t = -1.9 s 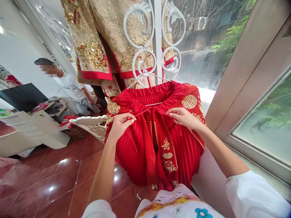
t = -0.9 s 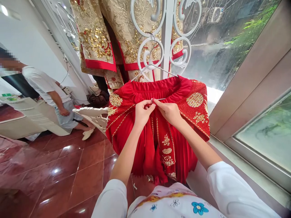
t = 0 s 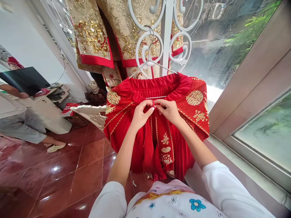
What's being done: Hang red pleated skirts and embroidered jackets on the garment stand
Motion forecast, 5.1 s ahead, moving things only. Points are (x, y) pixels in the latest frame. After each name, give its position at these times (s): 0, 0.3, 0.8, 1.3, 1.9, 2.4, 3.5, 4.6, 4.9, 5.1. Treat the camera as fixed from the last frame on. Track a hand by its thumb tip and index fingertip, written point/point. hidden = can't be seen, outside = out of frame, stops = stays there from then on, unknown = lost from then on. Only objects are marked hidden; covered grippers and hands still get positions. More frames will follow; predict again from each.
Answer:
left hand: (154, 108)/(153, 107) (150, 108)/(150, 108) (148, 105)/(144, 104) (147, 105)/(143, 106) (147, 103)/(144, 102) (143, 102)/(141, 100) (149, 123)/(152, 120) (150, 124)/(150, 118) (152, 121)/(149, 116) (153, 119)/(150, 117)
right hand: (156, 105)/(152, 104) (159, 107)/(157, 105) (165, 105)/(166, 105) (168, 107)/(174, 114) (177, 96)/(184, 107) (177, 99)/(185, 107) (154, 113)/(154, 114) (154, 108)/(152, 114) (153, 112)/(153, 115) (153, 115)/(153, 118)

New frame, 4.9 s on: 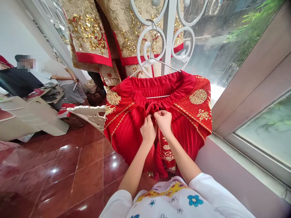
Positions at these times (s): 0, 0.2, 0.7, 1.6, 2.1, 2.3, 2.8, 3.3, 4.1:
red pleated skirt: (157, 125) (156, 124) (156, 125) (164, 128) hidden hidden hidden hidden hidden
left hand: (154, 121)/(150, 116) (155, 119)/(151, 117) (154, 121)/(153, 122) (124, 83)/(122, 86) (163, 121)/(163, 111) (212, 166)/(216, 162) unknown
right hand: (155, 113)/(155, 115) (155, 115)/(155, 118) (153, 109)/(155, 117) (184, 80)/(182, 79) (185, 132)/(193, 120) (202, 182)/(210, 172) unknown

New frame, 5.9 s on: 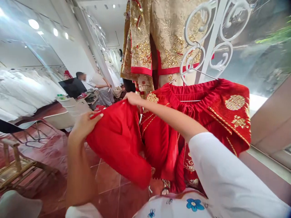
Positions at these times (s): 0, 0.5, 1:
red jacket with gold embroidery: (119, 139) (146, 90) (159, 125)
left hand: (104, 114)/(103, 116) (140, 79)/(139, 83) (170, 82)/(164, 78)

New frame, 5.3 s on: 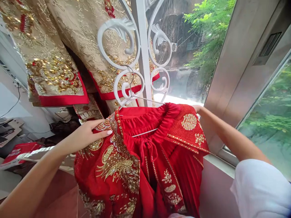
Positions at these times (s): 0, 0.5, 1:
red jacket with gold embroidery: (111, 170) (108, 169) (105, 168)

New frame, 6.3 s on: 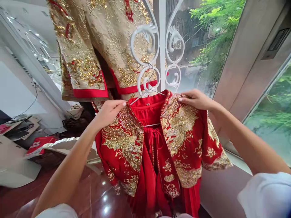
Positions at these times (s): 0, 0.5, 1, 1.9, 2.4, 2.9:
red jacket with gold embroidery: (159, 139) (156, 141) (152, 136) (165, 141) (158, 134) (157, 132)
right hand: (175, 100)/(177, 103) (170, 103)/(181, 106) (172, 151)/(179, 138) (165, 166)/(172, 174) (172, 158)/(175, 157) (163, 165)/(166, 170)

